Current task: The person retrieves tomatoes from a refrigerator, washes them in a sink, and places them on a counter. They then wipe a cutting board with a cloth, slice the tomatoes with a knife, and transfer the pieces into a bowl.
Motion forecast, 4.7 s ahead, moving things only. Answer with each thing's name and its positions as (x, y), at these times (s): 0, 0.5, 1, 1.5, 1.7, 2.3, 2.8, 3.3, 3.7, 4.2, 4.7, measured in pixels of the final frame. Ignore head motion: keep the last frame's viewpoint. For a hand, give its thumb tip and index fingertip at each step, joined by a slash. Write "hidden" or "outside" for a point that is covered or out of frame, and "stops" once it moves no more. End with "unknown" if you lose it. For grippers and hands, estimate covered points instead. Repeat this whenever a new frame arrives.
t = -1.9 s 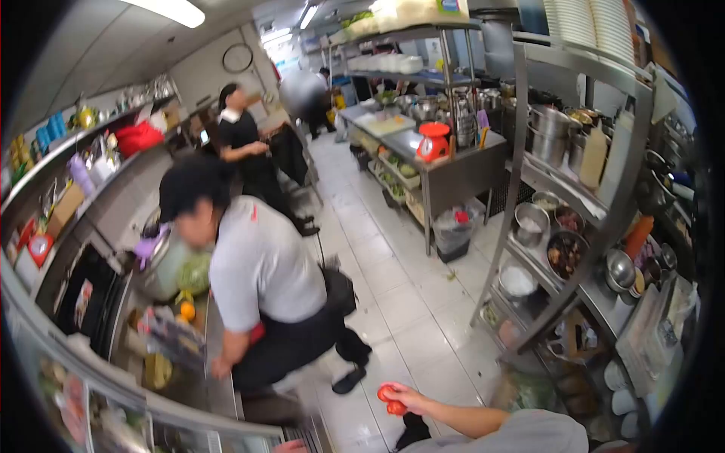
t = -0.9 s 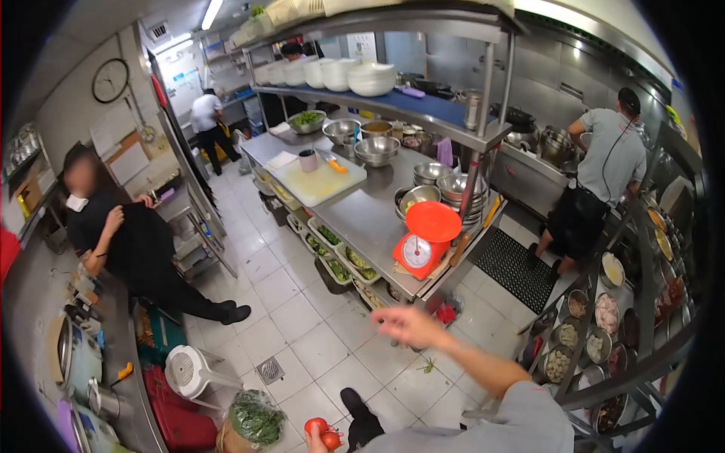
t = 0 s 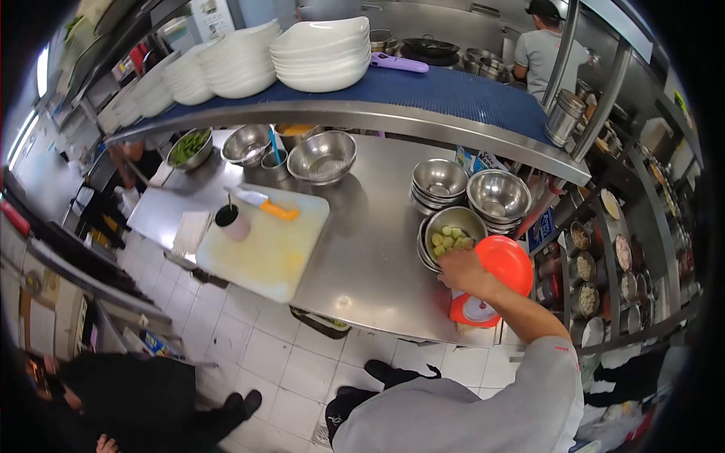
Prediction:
red tomato: hidden hidden hidden (241, 326) (255, 318) (298, 281) (238, 270) (263, 254) (357, 265) (323, 254) (323, 254)
red tomato: hidden hidden hidden (244, 339) (255, 330) (286, 285) (228, 273) (265, 271) (297, 269) (337, 266) (337, 266)
small steel bowl: (439, 178) (411, 190) (377, 206) (338, 223) (338, 223) (370, 219) stops
small steel bowl: hidden hidden hidden (422, 190) (436, 187) (440, 179) stops
orange-handled knife: (264, 204) (264, 204) (264, 204) (264, 204) (264, 204) (264, 204) (259, 199) (310, 256) (376, 281) (365, 285) (336, 287)

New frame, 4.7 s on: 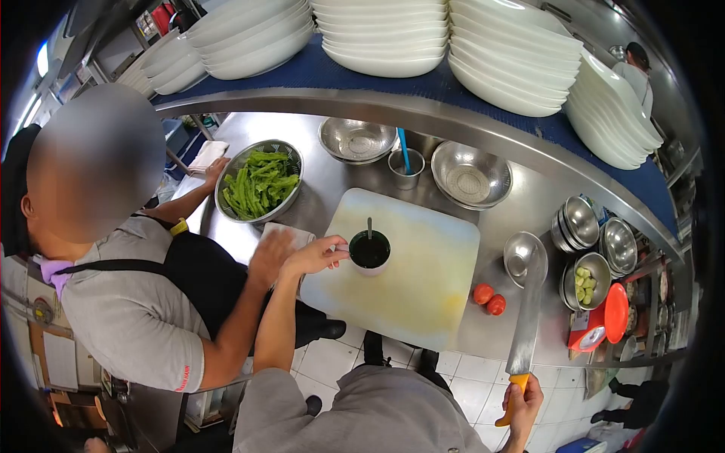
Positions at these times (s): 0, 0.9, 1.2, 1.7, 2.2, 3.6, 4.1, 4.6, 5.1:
orange-handled knife: (523, 342) (499, 357) (520, 367) (548, 386) (556, 387) (506, 358) (538, 381) (543, 385) (547, 386)
pink mug with spoon: (369, 251) (411, 258) (506, 273) (666, 226) (659, 170) stops
white cloth: (285, 246) (285, 246) (285, 246) (285, 246) (285, 246) (330, 258) (469, 365) (381, 209) (337, 280)
left hand: (346, 257)/(346, 249) (391, 259)/(386, 266) (499, 271)/(486, 281) (683, 219)/(670, 232) (669, 161)/(656, 167) (342, 257)/(340, 242) (468, 344)/(477, 337) (389, 223)/(394, 206) (358, 295)/(365, 276)
right hand: (514, 385)/(517, 373) (497, 395)/(499, 385) (522, 406)/(526, 396) (554, 418)/(556, 408) (560, 418)/(560, 409) (498, 396)/(500, 387) (520, 414)/(524, 406) (527, 417)/(529, 409) (528, 419)/(531, 410)

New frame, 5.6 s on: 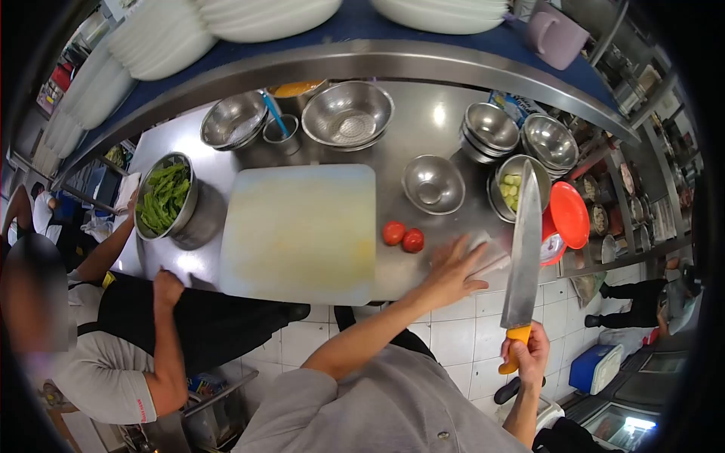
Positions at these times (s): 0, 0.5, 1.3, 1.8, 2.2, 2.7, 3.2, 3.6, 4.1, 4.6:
red tomato: (393, 233) (355, 233) (295, 260) (299, 254) (297, 253) (293, 252) (293, 253) (293, 252) (290, 253) (287, 252)
orange-handled knife: (521, 283) (449, 279) (326, 289) (301, 260) (311, 270) (306, 277) (306, 276) (297, 272) (282, 263) (280, 269)
white cloth: (481, 256) (473, 242) stops
left hand: (472, 277)/(475, 246) (363, 247)/(356, 220) (293, 267)/(290, 253) (286, 265)/(281, 251) (281, 274)/(282, 258) (281, 273)/(281, 258) (281, 272)/(282, 258) (280, 270)/(282, 258) (277, 271)/(278, 261) (277, 273)/(276, 266)
right hand: (515, 342)/(516, 325) (460, 316)/(458, 311) (366, 333)/(346, 294) (331, 302)/(319, 266) (353, 313)/(330, 275) (352, 325)/(328, 283) (349, 325)/(325, 284) (339, 322)/(318, 282) (320, 310)/(301, 273) (317, 318)/(298, 279)

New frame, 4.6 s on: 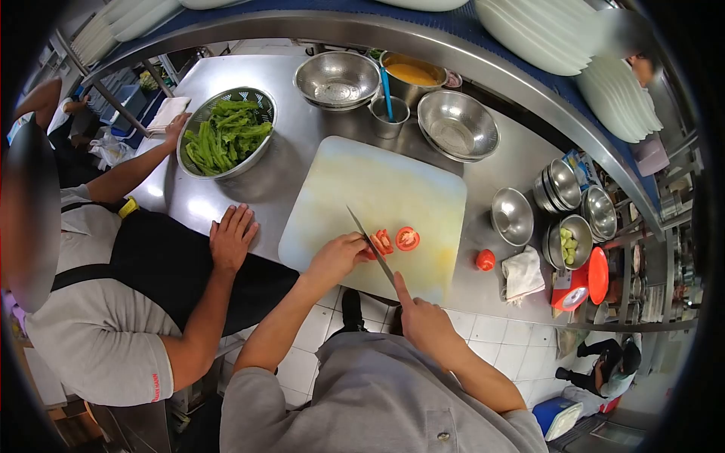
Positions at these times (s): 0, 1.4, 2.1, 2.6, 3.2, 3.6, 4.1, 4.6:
red tomato: (386, 241) (412, 239) (406, 233) stops
red tomato: (485, 260) (485, 260) (485, 260) (485, 260) (446, 233) (402, 205) (369, 247) (372, 242)
orange-handled knife: (379, 257) (426, 247) (408, 244) (404, 250) (395, 247) (361, 272) (393, 260) (387, 258)
left hand: (366, 260)/(367, 252) (398, 249)/(408, 239) (389, 243)/(400, 240) (386, 248)/(390, 247) (482, 268)/(494, 261) (405, 223)/(406, 193) (366, 258)/(368, 238) (364, 254)/(366, 239)
right hand: (407, 316)/(400, 273) (445, 306)/(445, 265) (428, 298)/(426, 259) (423, 303)/(420, 262) (407, 304)/(405, 298) (387, 317)/(379, 277) (424, 320)/(417, 277) (416, 320)/(409, 275)

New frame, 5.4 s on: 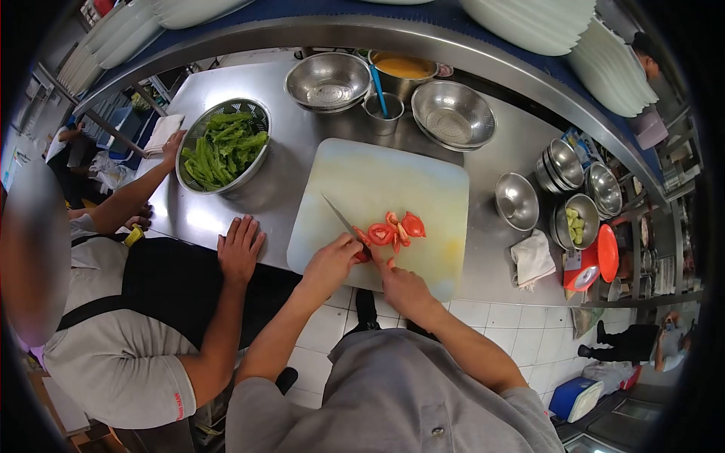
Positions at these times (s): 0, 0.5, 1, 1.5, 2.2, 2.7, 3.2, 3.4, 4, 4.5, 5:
red tomato: (404, 229) (404, 229) (404, 229) (404, 229) (404, 229) (404, 229) (404, 229) (404, 229) (404, 229) (404, 229) (430, 227)
red tomato: (372, 241) (368, 237) (367, 238) (373, 230) (365, 232) (371, 244) (371, 243) (367, 244) (400, 240) stops
orange-handled knife: (357, 236) (359, 246) (374, 236) (368, 231) (361, 261) (377, 248) (362, 245) (357, 248) (446, 224) (445, 241) (452, 223)
left hand: (356, 259)/(357, 249) (352, 263)/(356, 256) (355, 253)/(359, 247) (358, 250)/(364, 243) (327, 219)/(318, 206) (358, 253)/(362, 249) (355, 252)/(360, 249) (348, 255)/(353, 252) (391, 213)/(388, 206) (391, 194)/(391, 186) (421, 227)/(424, 221)
right hand: (391, 285)/(379, 247) (396, 300)/(380, 259) (412, 288)/(395, 248) (402, 273)/(391, 236) (399, 311)/(389, 276) (412, 302)/(400, 262) (391, 298)/(382, 257) (385, 302)/(375, 259) (458, 272)/(459, 231) (457, 289)/(459, 256) (470, 276)/(470, 238)

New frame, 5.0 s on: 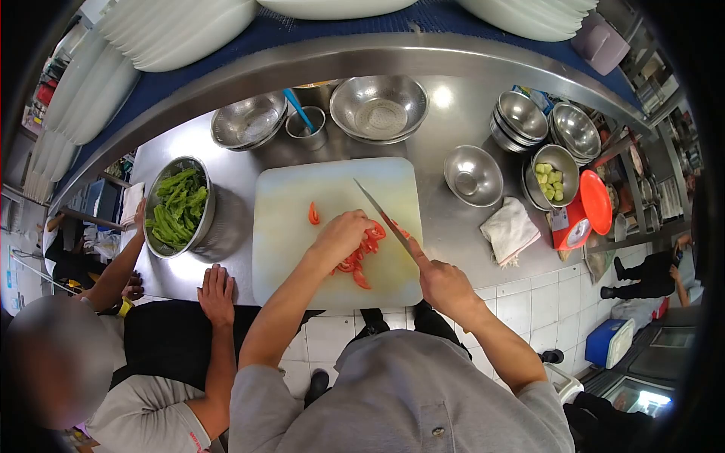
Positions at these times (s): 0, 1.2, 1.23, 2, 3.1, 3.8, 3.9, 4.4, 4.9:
red tomato: (369, 238) (349, 245) (349, 245) (349, 245) (388, 238) (390, 238) (388, 238) (383, 246) (382, 244)
red tomato: (351, 262) (351, 262) (351, 262) (336, 262) (396, 258) (397, 265) (396, 265) (382, 265) (382, 265)
orange-handled knife: (392, 226) (390, 229) (389, 233) (407, 226) (411, 209) (374, 221) (372, 220) (381, 232) (388, 235)
left hand: (365, 237)/(368, 230) (328, 275)/(291, 253) (335, 274)/(296, 254) (313, 248)/(296, 240) (387, 239)/(369, 225) (376, 233)/(372, 230) (374, 233)/(370, 231) (380, 229)/(378, 217) (374, 230)/(373, 218)
right hand: (427, 276)/(415, 238) (411, 276)/(403, 241) (407, 282)/(400, 248) (442, 266)/(431, 232) (460, 243)/(445, 220) (424, 241)/(420, 233) (422, 238)/(418, 230) (413, 247)/(407, 234) (421, 249)/(409, 236)

